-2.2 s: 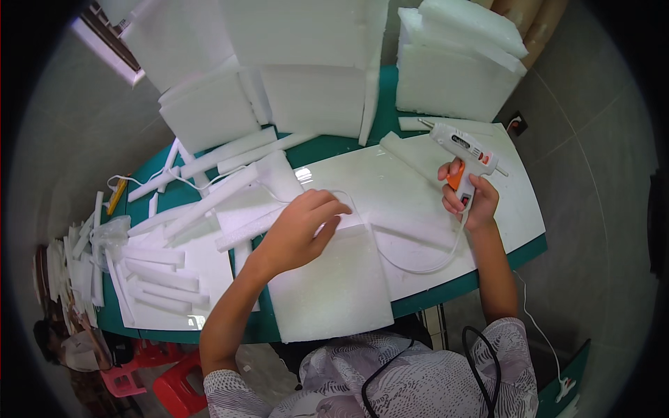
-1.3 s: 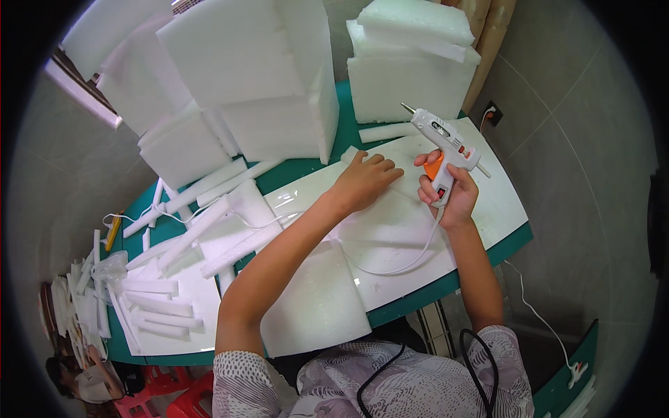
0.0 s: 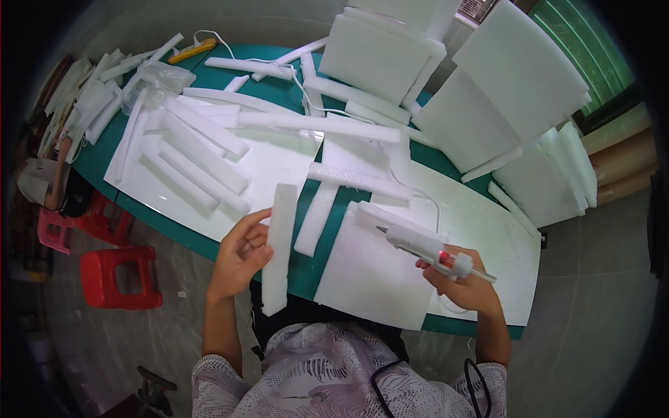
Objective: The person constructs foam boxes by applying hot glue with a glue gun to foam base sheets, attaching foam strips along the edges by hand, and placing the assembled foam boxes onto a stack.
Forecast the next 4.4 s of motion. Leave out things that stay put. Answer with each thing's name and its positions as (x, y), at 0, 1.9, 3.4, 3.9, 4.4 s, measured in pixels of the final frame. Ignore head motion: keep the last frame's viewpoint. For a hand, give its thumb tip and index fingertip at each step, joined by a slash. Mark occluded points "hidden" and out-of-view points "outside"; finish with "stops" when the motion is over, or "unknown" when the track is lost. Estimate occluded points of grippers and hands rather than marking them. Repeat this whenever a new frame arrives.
white hot glue gun: (431, 251) (403, 258) (393, 283) (401, 281) (433, 267)
short white foam strip: (278, 249) (260, 259) (260, 259) (259, 257) (312, 264)
left hand: (272, 248)/(271, 209) (262, 268)/(265, 234) (262, 269)/(265, 233) (259, 262)/(258, 220) (310, 267)/(307, 225)
right hand: (427, 271)/(428, 268) (394, 277)/(398, 274) (391, 303)/(395, 297) (401, 302)/(397, 295) (433, 291)/(421, 272)

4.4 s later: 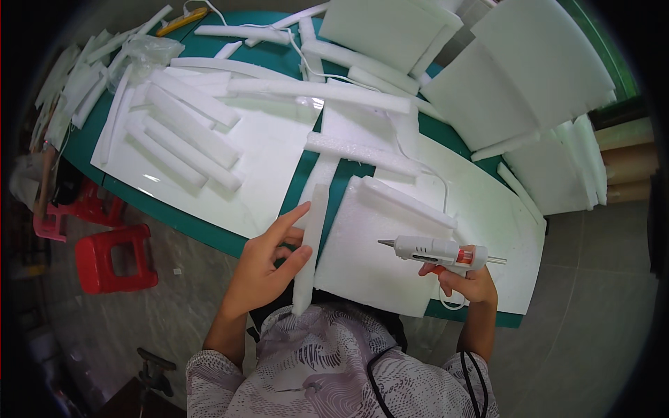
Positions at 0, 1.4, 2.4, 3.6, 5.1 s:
white hot glue gun: (439, 252) (423, 258) stops
short white foam strip: (310, 249) (334, 224) (334, 219) stops
left hand: (308, 249)/(305, 202) (324, 232)/(338, 203) (328, 235)/(338, 205) (327, 232)/(339, 205) (330, 231)/(343, 208)
right hand: (438, 277)/(426, 256) (423, 280)/(418, 273) stops

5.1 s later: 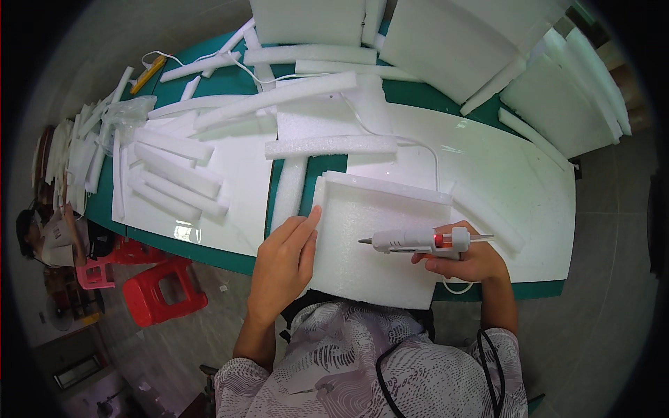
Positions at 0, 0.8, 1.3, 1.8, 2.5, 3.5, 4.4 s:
white hot glue gun: (420, 241) (421, 242) (421, 242) (421, 242) (430, 236) (432, 233) (532, 200)
short white foam strip: (315, 219) (315, 218) (315, 218) (315, 218) (316, 218) (315, 219) (308, 236)
left hand: (311, 235)/(318, 209) (312, 235)/(318, 208) (312, 235)/(318, 208) (311, 236)/(318, 208) (312, 234)/(318, 207) (311, 240)/(317, 213) (277, 233)/(269, 208)
right hand: (426, 267)/(421, 259) (425, 268)/(422, 258) (425, 268)/(420, 258) (426, 269)/(422, 260) (431, 267)/(426, 252) (430, 260)/(427, 249) (528, 226)/(514, 214)

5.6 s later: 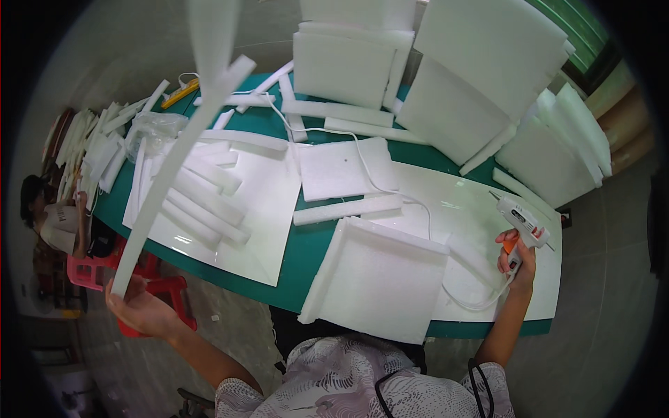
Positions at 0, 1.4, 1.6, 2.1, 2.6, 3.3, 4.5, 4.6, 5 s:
white hot glue gun: (522, 222) (539, 219) (535, 217) (536, 219) (525, 213) (531, 221) (367, 228) (345, 224) (315, 218)
foam base sheet with rim: (378, 280) (378, 280) (378, 280) (376, 279) (353, 266) (336, 260) (327, 261) stops
short white foam strip: (322, 272) (322, 272) (322, 272) (325, 272) (304, 227) (310, 201) (323, 204) stops
short white foam strip: (347, 210) (308, 270) (386, 371) (373, 339) (333, 318) (277, 271) (229, 263) (233, 263) (238, 258)
long white foam strip: (172, 167) (236, 166) stops
long white foam strip: (213, 47) (249, 100) stops
left hand: (110, 297)/(111, 276) (261, 294)/(256, 255) (344, 365)/(354, 321) (367, 356)/(370, 311) (324, 338)/(323, 302) (278, 305)/(278, 274) (249, 280)/(244, 265) (251, 280)/(245, 265) (254, 274)/(241, 247)
right hand: (521, 239)/(509, 238) (540, 239)/(526, 233) (538, 237)/(524, 231) (537, 237)/(525, 230) (531, 233)/(517, 229) (532, 239)/(517, 234) (371, 259)/(366, 237) (351, 254)/(351, 243) (316, 244)/(323, 232)

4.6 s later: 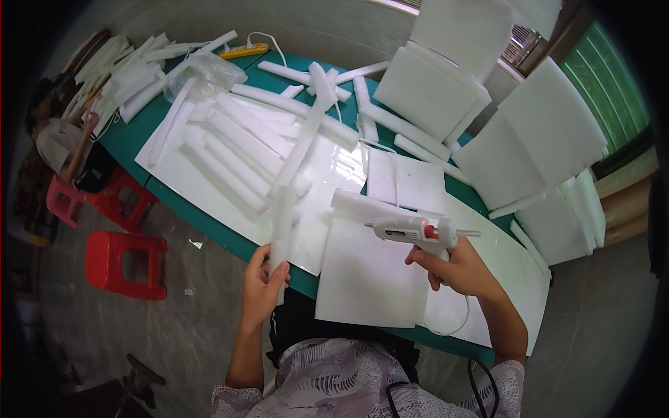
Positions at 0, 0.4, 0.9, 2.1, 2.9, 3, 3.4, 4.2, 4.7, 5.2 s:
white hot glue gun: (415, 231) (386, 218) (381, 217) (381, 238) (376, 269) (376, 270) (375, 277) (431, 265) (461, 258) (456, 253)
short white foam strip: (281, 240) (293, 237) (292, 238) hidden (292, 236) (292, 237) (291, 237) (299, 251) (327, 261) (329, 258)
left hand: (285, 263)/(280, 246) (291, 258)/(281, 226) (289, 259)/(281, 228) unknown
right hand: (417, 258)/(412, 249) (386, 242)/(385, 233) (379, 236)/(382, 230) (381, 259)/(380, 245) (380, 290)/(382, 284) (380, 291)/(381, 285) (377, 297)/(379, 288) (442, 289)/(424, 271) (474, 286)/(456, 263) (462, 281)/(449, 262)

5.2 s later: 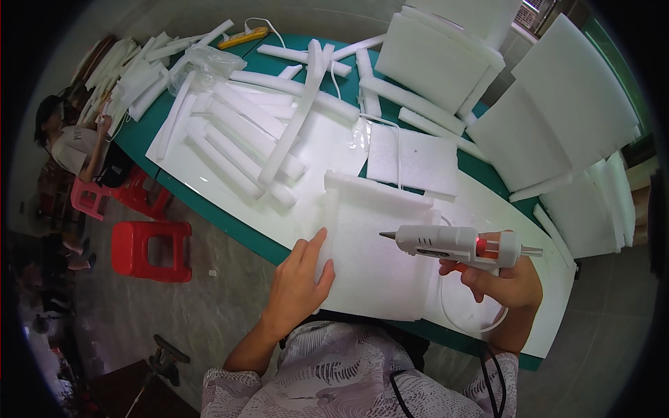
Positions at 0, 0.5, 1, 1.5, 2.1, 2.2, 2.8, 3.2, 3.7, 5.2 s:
white hot glue gun: (456, 245) (456, 247) (458, 244) (444, 226) (383, 188) (379, 187) (377, 189) (383, 191) (433, 198) (440, 207)
short white foam strip: (324, 242) (322, 250) stops
left hand: (328, 263)/(323, 230) (330, 235)/(324, 211) (336, 220)/(335, 201) (327, 211)/(330, 185) (332, 212)/(333, 171) stops
right hand: (459, 279)/(448, 255) (458, 279)/(449, 259) (461, 278)/(454, 261) (442, 256)/(439, 246) (381, 210)/(391, 213) (378, 208)/(389, 213) (376, 210)/(386, 209) (382, 213)/(389, 207) (432, 217)/(425, 205) (440, 233)/(435, 216)

